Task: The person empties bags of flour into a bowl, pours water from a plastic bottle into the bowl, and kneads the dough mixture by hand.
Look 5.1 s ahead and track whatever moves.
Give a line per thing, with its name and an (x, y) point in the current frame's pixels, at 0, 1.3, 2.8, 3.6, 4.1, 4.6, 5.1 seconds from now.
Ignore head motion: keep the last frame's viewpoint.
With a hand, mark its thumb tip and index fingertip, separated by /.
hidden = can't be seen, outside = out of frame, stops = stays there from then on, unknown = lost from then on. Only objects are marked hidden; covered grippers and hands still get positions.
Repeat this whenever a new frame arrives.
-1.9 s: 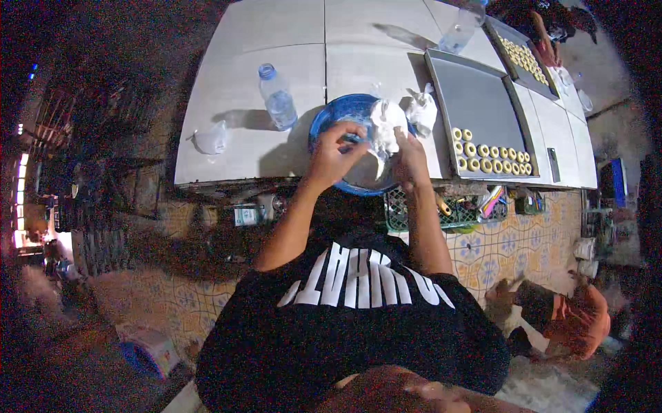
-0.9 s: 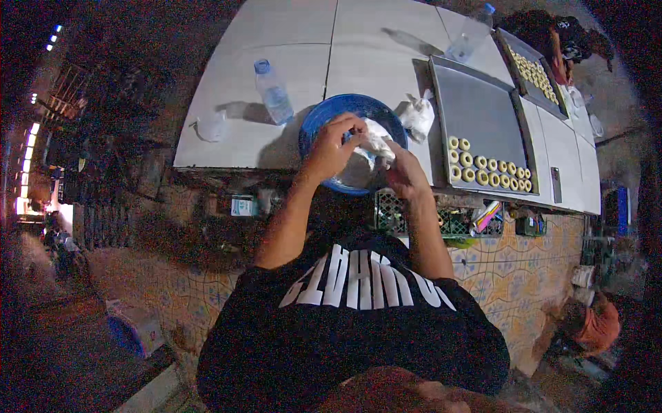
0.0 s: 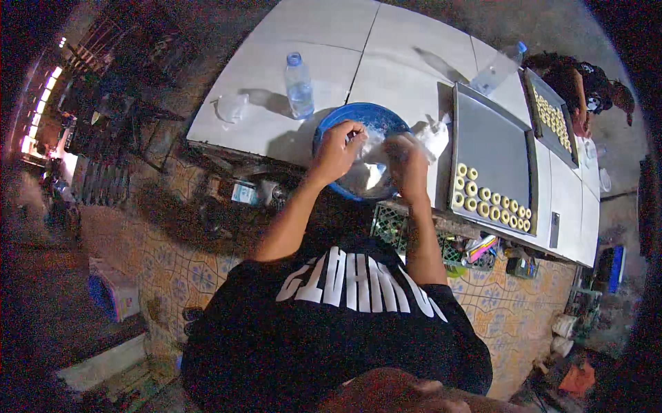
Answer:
clear plastic flour bag: (373, 151) (308, 125) (282, 129) stops
left hand: (363, 138)/(361, 132) (297, 121)/(294, 119) (327, 149)/(325, 141) (321, 150)/(311, 136) (322, 149)/(312, 134) (323, 152)/(318, 147) (322, 151)/(311, 137)
right hand: (390, 155)/(389, 145) (322, 127)/(322, 121) (410, 168)/(428, 153) (375, 176)/(375, 164) (377, 168)/(379, 159) (386, 170)/(382, 163) (359, 171)/(362, 165)

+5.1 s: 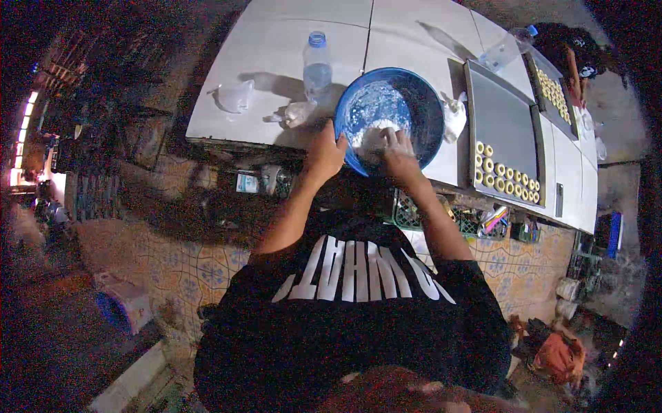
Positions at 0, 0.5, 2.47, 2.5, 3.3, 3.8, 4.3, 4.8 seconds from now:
right hand: (380, 153)/(381, 146) (409, 156)/(408, 149) (392, 150)/(390, 134) (389, 150)/(388, 134) (384, 163)/(374, 150) (408, 148)/(403, 142) (387, 168)/(380, 160) (393, 165)/(390, 156)

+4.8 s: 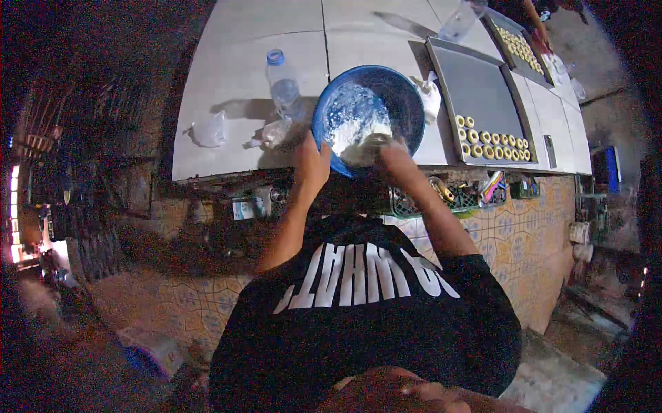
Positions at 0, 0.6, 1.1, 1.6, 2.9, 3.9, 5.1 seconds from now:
blue plastic mixing bowl: (368, 121) (367, 119) (368, 124) (373, 133) (378, 133) (383, 133) (377, 132)
left hand: (326, 142)/(315, 133) (325, 142)/(311, 130) (326, 130)/(308, 115) (330, 135)/(315, 112) (335, 133)/(320, 109) (338, 131)/(326, 103) (331, 126)/(324, 102)
right hand: (380, 159)/(376, 150) (366, 165)/(360, 159) (360, 152)/(354, 142) (369, 142)/(368, 140) (383, 134)/(384, 130) (383, 132)/(382, 126) (363, 163)/(363, 158)

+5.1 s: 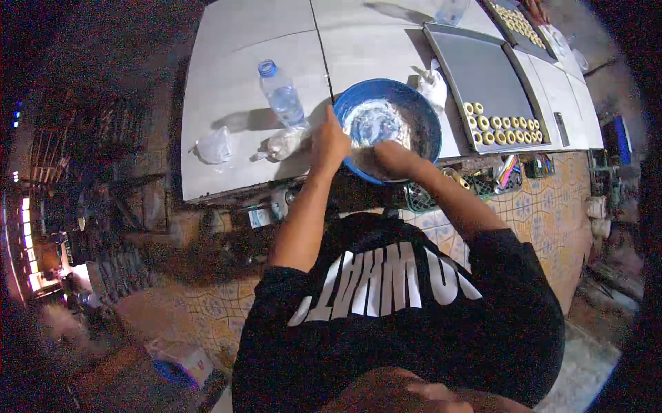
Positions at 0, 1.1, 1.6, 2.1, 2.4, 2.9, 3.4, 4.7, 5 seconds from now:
blue plastic mixing bowl: (386, 131) (390, 130) (393, 130) (398, 135) stops
left hand: (338, 130)/(329, 105) (342, 131)/(331, 105) (343, 122)/(340, 92) (353, 120)/(354, 94) (351, 118)/(352, 92) (350, 119)/(352, 97) (350, 120)/(349, 97) (347, 121)/(347, 96) (353, 123)/(351, 95)
right hand: (375, 165)/(374, 159) (403, 151)/(398, 146) (410, 139)/(396, 128) (392, 167)/(387, 164) (406, 175)/(398, 173) (396, 114)/(399, 105) (404, 140)/(402, 141) (363, 146)/(363, 140) (406, 133)/(398, 134)

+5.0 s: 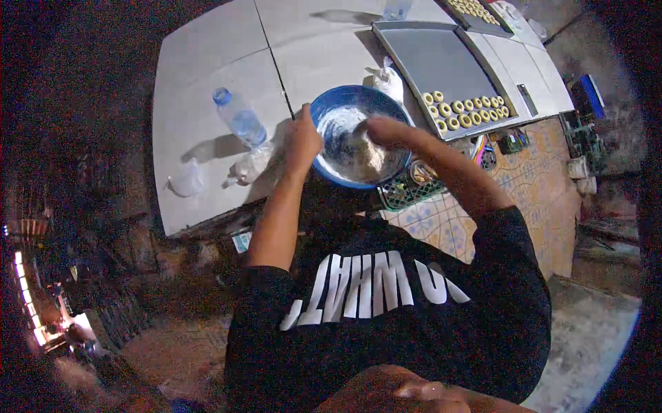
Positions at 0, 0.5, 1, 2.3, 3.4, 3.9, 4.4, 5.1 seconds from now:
right hand: (368, 133)/(360, 136) (353, 152)/(354, 149) (335, 144)/(342, 146) (340, 150)/(333, 139) (348, 121)/(351, 113) (378, 163)/(374, 157) (335, 138)/(341, 128) (349, 137)/(351, 136)

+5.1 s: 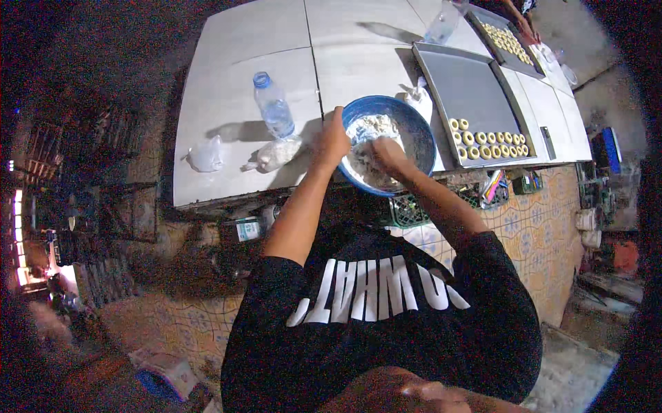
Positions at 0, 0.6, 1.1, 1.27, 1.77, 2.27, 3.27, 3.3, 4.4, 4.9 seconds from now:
right hand: (371, 147)/(373, 146) (372, 173)/(367, 154) (357, 146)/(358, 142) (370, 162)/(371, 160) (367, 165)/(370, 160) (384, 181)/(387, 179) (369, 155)/(368, 147) (369, 159)/(368, 151) (362, 156)/(364, 147) (367, 155)/(359, 148)

